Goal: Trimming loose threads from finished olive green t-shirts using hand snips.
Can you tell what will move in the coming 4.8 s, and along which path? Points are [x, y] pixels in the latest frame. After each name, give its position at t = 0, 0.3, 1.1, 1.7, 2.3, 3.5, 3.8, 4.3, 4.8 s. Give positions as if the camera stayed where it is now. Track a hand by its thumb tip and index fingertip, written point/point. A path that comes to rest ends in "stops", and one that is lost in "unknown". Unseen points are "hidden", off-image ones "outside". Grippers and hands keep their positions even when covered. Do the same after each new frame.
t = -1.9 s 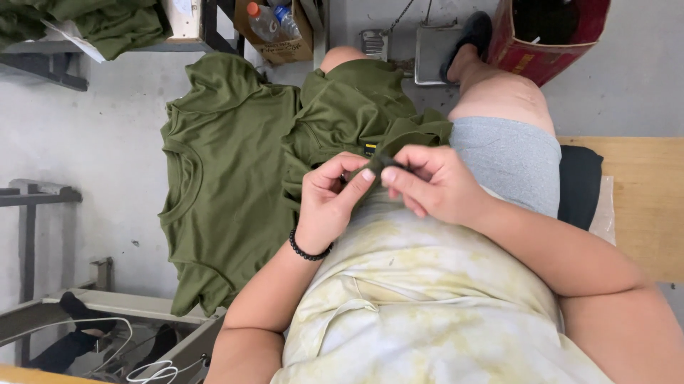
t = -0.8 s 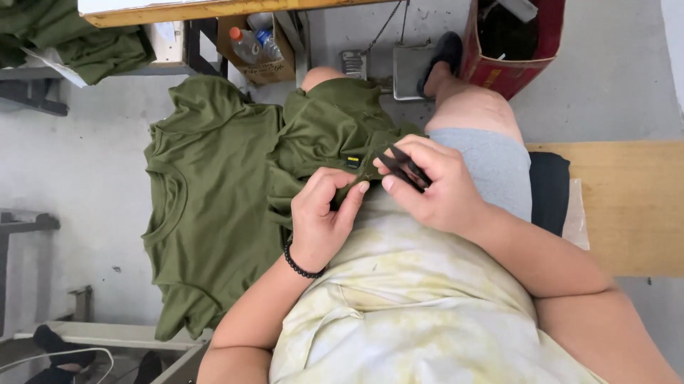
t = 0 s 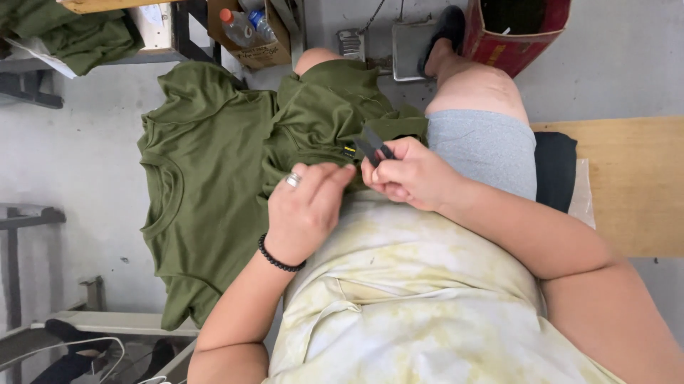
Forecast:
black thread snips: [375, 147] [381, 131] [369, 166] [389, 105] [507, 39] [414, 131] [393, 152] [393, 129] [394, 132]
left hand: [346, 186]/[356, 178] [338, 179]/[339, 162] [356, 173]/[357, 177] [349, 178]/[351, 176] [322, 189]/[314, 195] [332, 192]/[332, 187] [331, 187]/[334, 185] [333, 162]/[322, 161] [337, 165]/[338, 162]
right hand: [373, 178]/[378, 183] [369, 137]/[367, 142] [356, 162]/[349, 171] [365, 125]/[360, 128] [462, 75]/[453, 73] unknown

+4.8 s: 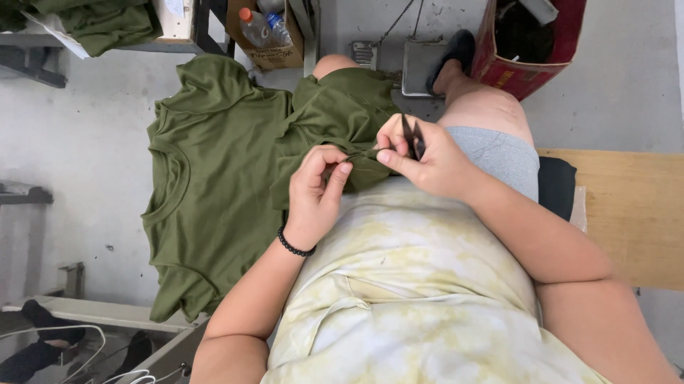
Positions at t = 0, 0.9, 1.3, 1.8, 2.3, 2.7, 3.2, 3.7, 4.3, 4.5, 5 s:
olive green t-shirt with yellow and black label: [342, 126] [345, 128] [347, 133] [346, 129] [349, 129] [344, 123] [341, 120] [345, 115] [356, 123] [345, 127] [359, 149]
black thread snips: [413, 139] [432, 135] [424, 132] [415, 128] [458, 93] [399, 140] [394, 110] [395, 129] [397, 148] [396, 154] [420, 151]
left hand: [352, 166]/[353, 163] [364, 163]/[361, 157] [349, 160]/[345, 157] [348, 166]/[328, 152] [319, 152]/[321, 144] [349, 153]/[338, 140] [371, 159]/[352, 145] [367, 165]/[358, 127] [359, 178]/[345, 130] [356, 138]/[341, 116] [407, 83]/[390, 79]
right hand: [376, 154]/[402, 157] [384, 147]/[420, 142] outside [380, 161]/[380, 149] [420, 109]/[419, 99] [372, 169]/[377, 162] [363, 136]/[362, 139] [381, 140]/[371, 142] [381, 168]/[371, 156] [379, 181]/[380, 174] [390, 180]/[401, 166]

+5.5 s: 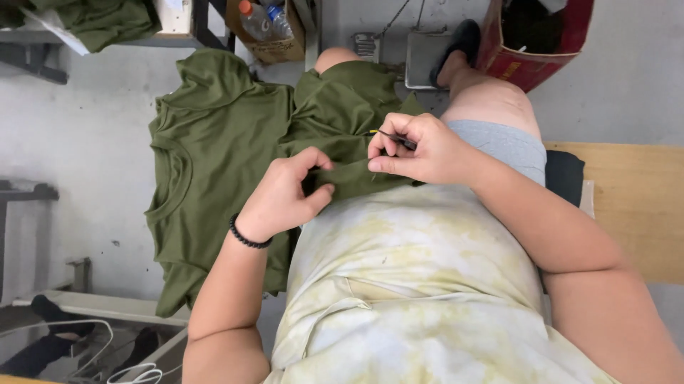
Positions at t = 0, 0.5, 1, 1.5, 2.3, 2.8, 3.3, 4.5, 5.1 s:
olive green t-shirt with yellow and black label: [342, 130] [340, 122] [354, 120] [355, 118] [355, 119] [354, 118] [349, 116] [353, 125] [353, 121]
black thread snips: [399, 140] [400, 148] [385, 166] [393, 167] [405, 151] [406, 151] [417, 110] [530, 39] [390, 179]
left hand: [326, 185]/[332, 174] [344, 161]/[351, 161] [349, 164]/[354, 162] [352, 167]/[357, 167] [371, 168]/[368, 167] [370, 171]/[377, 165] [369, 164]/[381, 160] [328, 169]/[329, 165] [358, 178]/[359, 173]
right hand: [372, 168]/[393, 157] [383, 140]/[382, 153] [378, 167]/[367, 154] [379, 165]/[371, 160] [395, 163]/[387, 161] [393, 168]/[394, 170] [394, 131]/[387, 134] [512, 43]/[504, 41] [379, 179]/[368, 167]

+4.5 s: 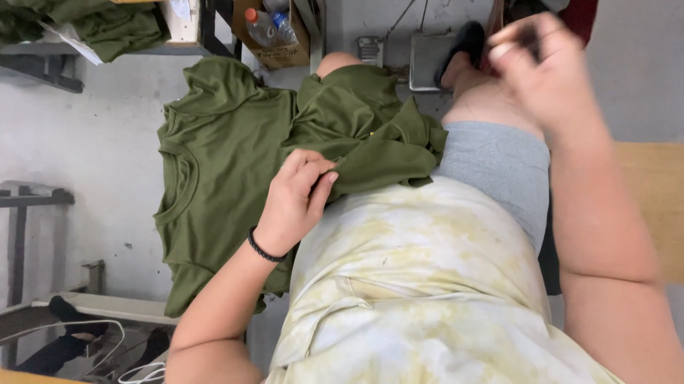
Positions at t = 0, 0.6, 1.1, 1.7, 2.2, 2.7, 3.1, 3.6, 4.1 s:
black thread snips: [528, 45] [390, 186] [392, 185] [393, 184] [389, 190] [394, 189] [397, 189] [399, 177] [415, 149]
left hand: [330, 176]/[331, 172] [361, 184]/[361, 180] [362, 185]/[363, 178] [364, 184]/[365, 178] [365, 186]/[369, 184] [363, 188]/[364, 183] [363, 188]/[365, 184] [367, 183]/[372, 181] [372, 180]/[368, 179]
right hand: [510, 50]/[502, 47] [380, 186]/[369, 174] [382, 186]/[371, 175] [382, 185]/[372, 174] [379, 190]/[372, 182] unknown

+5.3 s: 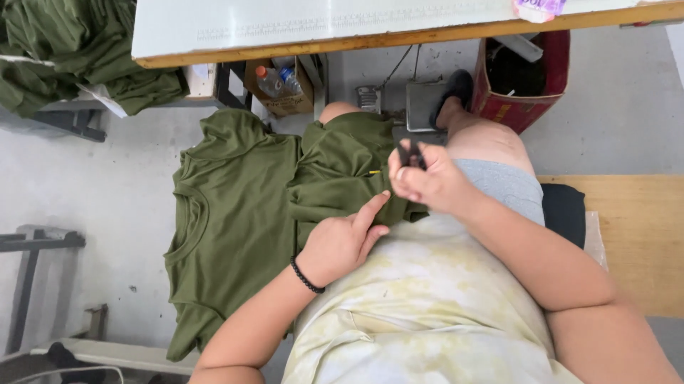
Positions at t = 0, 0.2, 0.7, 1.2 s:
black thread snips: [410, 157] [439, 132] [403, 177] [466, 158]
left hand: [375, 223]/[377, 206] [364, 227]/[355, 224] [365, 218]/[348, 209] [368, 228]/[360, 222]
right hand: [393, 175]/[393, 179] [421, 155]/[420, 155] [392, 171]/[384, 153] [444, 180]/[450, 184]

